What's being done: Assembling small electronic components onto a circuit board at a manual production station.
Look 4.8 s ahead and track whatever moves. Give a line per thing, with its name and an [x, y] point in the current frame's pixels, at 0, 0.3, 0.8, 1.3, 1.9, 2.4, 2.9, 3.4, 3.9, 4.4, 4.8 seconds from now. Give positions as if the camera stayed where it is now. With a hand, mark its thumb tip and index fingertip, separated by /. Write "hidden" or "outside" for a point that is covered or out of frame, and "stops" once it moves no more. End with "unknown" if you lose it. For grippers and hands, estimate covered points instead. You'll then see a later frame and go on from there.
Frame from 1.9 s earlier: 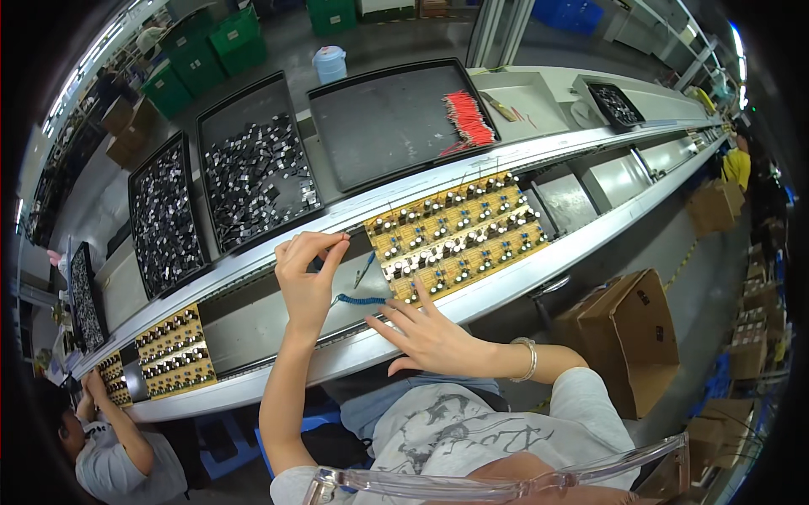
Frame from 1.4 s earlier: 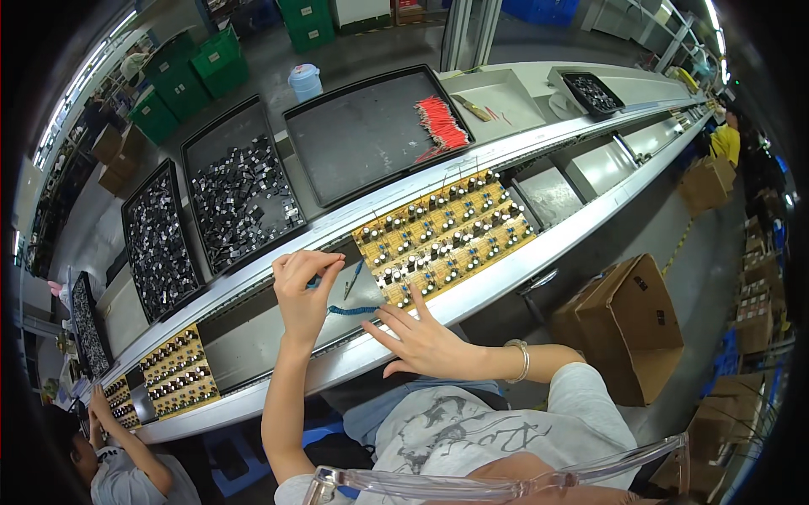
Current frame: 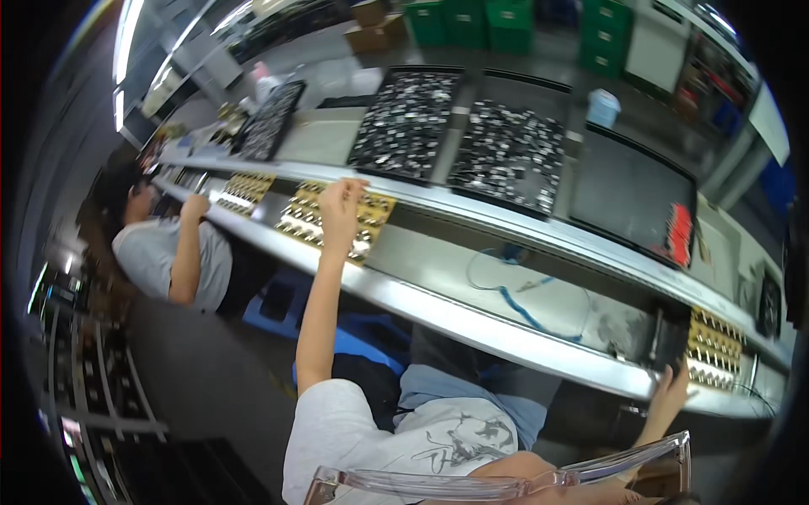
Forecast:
yellow circuit board panel: [334, 222] [334, 222] [331, 224] [399, 244] [442, 257] stops
left hand: [358, 184]/[363, 188] [261, 212]/[263, 217] [264, 217]/[267, 222] [313, 226]/[317, 233] [455, 204]/[455, 205] [509, 225]/[508, 226] [478, 192]/[486, 186] [473, 188]/[480, 180] [474, 190]/[480, 181] [484, 190]/[485, 180] [506, 175]/[508, 167]
right hand: [668, 371]/[684, 357] [679, 355]/[689, 349] [685, 356]/[695, 353] [639, 349]/[661, 321] [543, 465]/[542, 474] [515, 224]/[514, 216] [519, 224]/[523, 225] [514, 225]/[519, 226] [512, 229]/[519, 222] [516, 178]/[518, 168] [539, 197]/[541, 195]

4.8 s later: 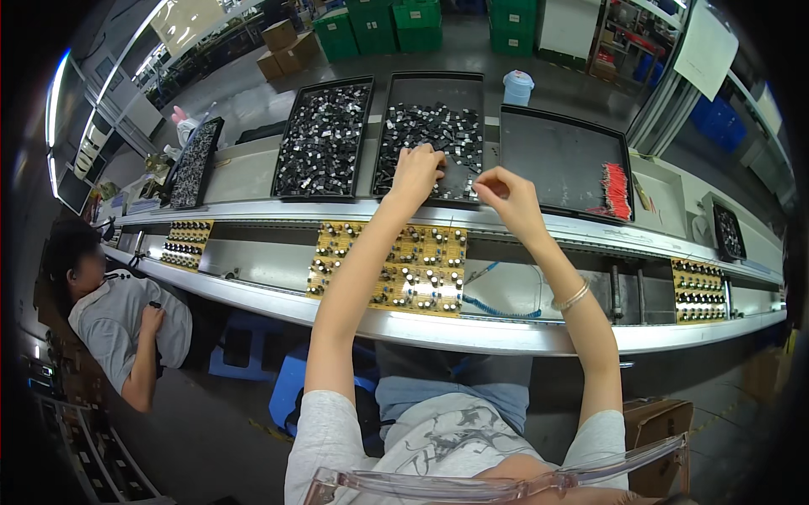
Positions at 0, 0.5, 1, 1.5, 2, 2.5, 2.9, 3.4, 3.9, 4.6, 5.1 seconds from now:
small black electronic component: [477, 186] [460, 230] [461, 237] [463, 236] [465, 235] hidden hidden hidden hidden hidden hidden
small black electronic component: hidden hidden hidden hidden hidden hidden hidden hidden [494, 206] [470, 281] [473, 280]
left hand: [441, 172]/[442, 164] [435, 170]/[438, 162] [439, 220]/[439, 210] [440, 230]/[440, 225] [444, 234]/[441, 230] [446, 238]/[443, 234] [452, 237]/[450, 222] [414, 191]/[416, 186] [430, 188]/[433, 186] [438, 197]/[435, 190] [454, 242]/[456, 235]
right hand: [477, 187]/[479, 186] [464, 235]/[466, 233] [466, 241]/[469, 239] [467, 239]/[470, 238] [469, 241]/[469, 229] [475, 225]/[476, 217] [475, 186]/[475, 180] [444, 186]/[447, 177] [494, 211]/[494, 206] [475, 285]/[477, 279] [478, 282]/[484, 278]

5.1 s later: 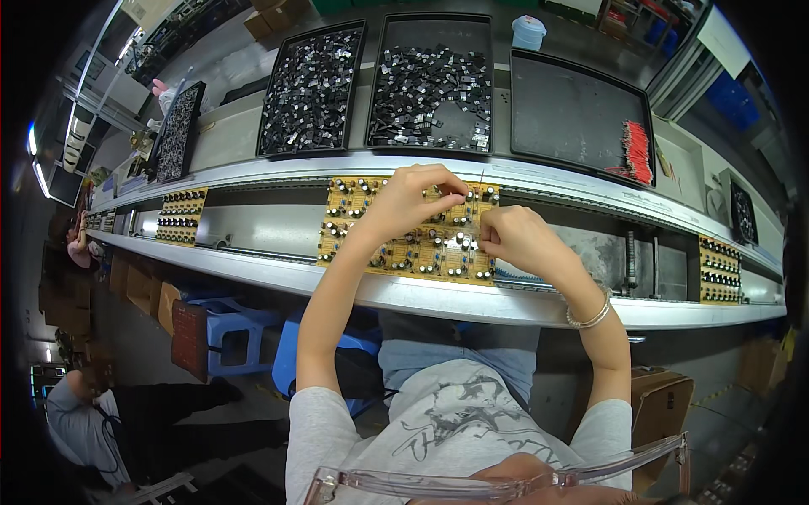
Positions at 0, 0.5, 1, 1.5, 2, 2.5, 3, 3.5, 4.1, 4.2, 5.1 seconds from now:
small black electronic component: hidden hidden hidden hidden hidden hidden [482, 158] [463, 191] [454, 191] [453, 192] hidden
left hand: [460, 199]/[462, 191] [459, 240]/[458, 230] [462, 243]/[461, 235] [463, 247]/[457, 239] [468, 249]/[469, 233] [444, 199]/[442, 181] [429, 123]/[421, 113] [436, 151]/[438, 138] [421, 170]/[424, 162] [423, 175]/[425, 166] [433, 193]/[431, 187]
right hand: [486, 243]/[493, 238] [485, 242]/[493, 236] [487, 241]/[493, 231] [486, 214]/[494, 207] [483, 161]/[488, 154] [441, 125]/[446, 117] [485, 165]/[489, 154] [472, 195]/[468, 191] [460, 193]/[461, 192] [460, 193]/[461, 191] [464, 180]/[468, 174]

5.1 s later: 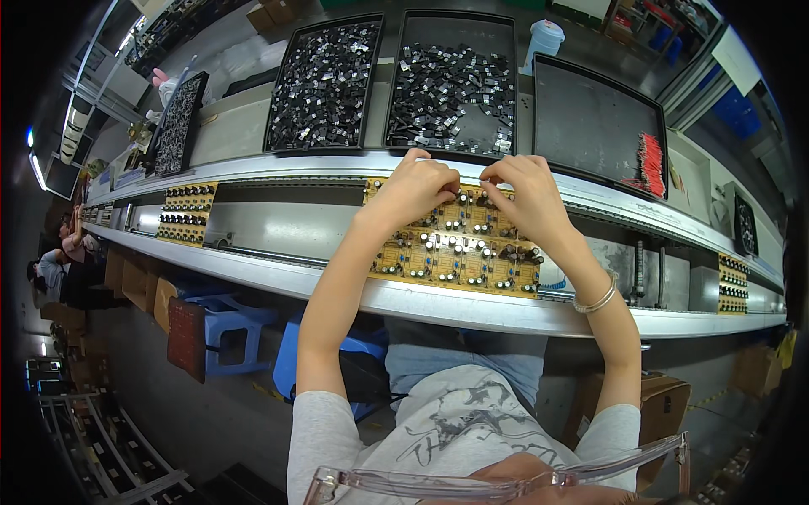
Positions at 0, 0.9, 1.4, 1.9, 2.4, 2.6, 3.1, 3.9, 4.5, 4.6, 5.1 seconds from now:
left hand: [451, 197]/[450, 192] [451, 171]/[444, 166] [442, 137]/[445, 131] [444, 135]/[446, 131] [458, 189]/[457, 180] [459, 191]/[463, 182] [464, 236]/[464, 228] [463, 252]/[467, 238] [437, 133]/[435, 117] [439, 135]/[434, 122] [449, 133]/[451, 117]
right hand: [487, 186]/[492, 181] [474, 140]/[470, 134] [481, 141]/[486, 133] [502, 215]/[505, 208] [489, 251]/[491, 244] [488, 250]/[492, 244] [490, 246]/[496, 224] [497, 226]/[503, 215] [453, 124]/[451, 118] [447, 123]/[446, 116] [484, 138]/[485, 129]

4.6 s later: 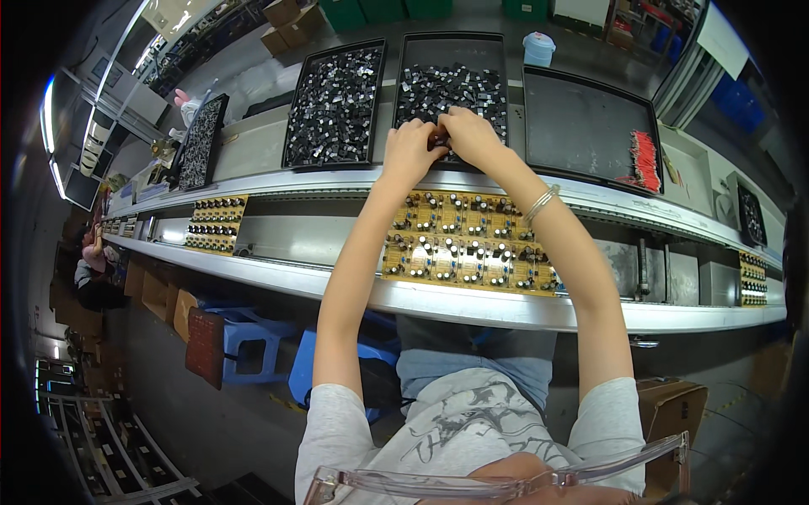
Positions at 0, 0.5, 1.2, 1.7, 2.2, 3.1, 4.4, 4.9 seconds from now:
small black electronic component: hidden hidden hidden hidden hidden hidden [504, 184] [477, 238]
small black electronic component: hidden hidden hidden hidden hidden hidden [445, 150] [445, 182]
left hand: [440, 149]/[435, 137] [449, 146]/[449, 131] [441, 182]/[443, 171] [440, 191]/[441, 184] unknown
right hand: [447, 137]/[446, 131] [481, 148]/[481, 140] [474, 185]/[474, 174] [466, 201]/[469, 197] [466, 206]/[470, 202] [470, 167]/[470, 151] [505, 189]/[510, 181] [482, 239]/[482, 233]

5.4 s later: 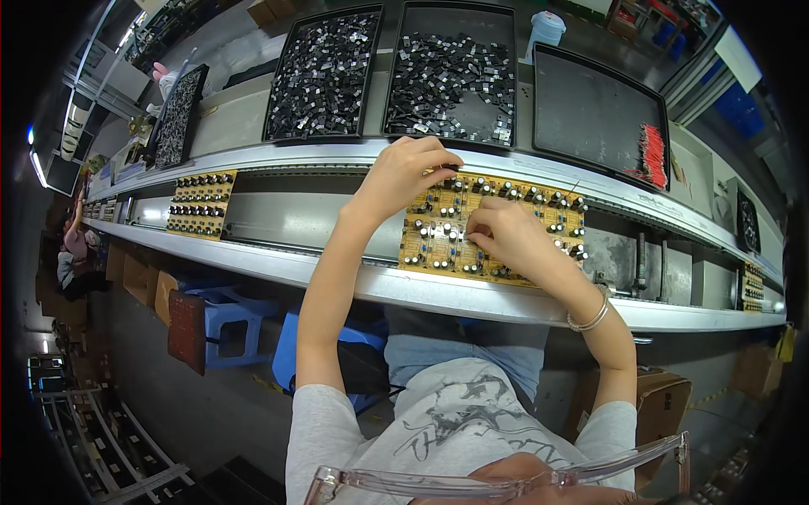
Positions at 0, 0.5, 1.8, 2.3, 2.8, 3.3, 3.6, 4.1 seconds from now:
small black electronic component: [456, 168] [458, 172] [451, 235] [453, 236] [457, 238] hidden hidden hidden
left hand: [451, 175]/[452, 164] [453, 178]/[452, 169] [445, 240]/[444, 231] [447, 240]/[444, 233] [452, 242]/[451, 235] [444, 143]/[442, 132] [446, 104]/[451, 93] [444, 102]/[443, 96]
right hand: [474, 235]/[476, 231] [475, 235]/[478, 231] [504, 210]/[508, 202] [504, 210]/[511, 205] [504, 210]/[511, 204] [525, 192]/[531, 191] [524, 189]/[531, 188] [530, 183]/[534, 181]

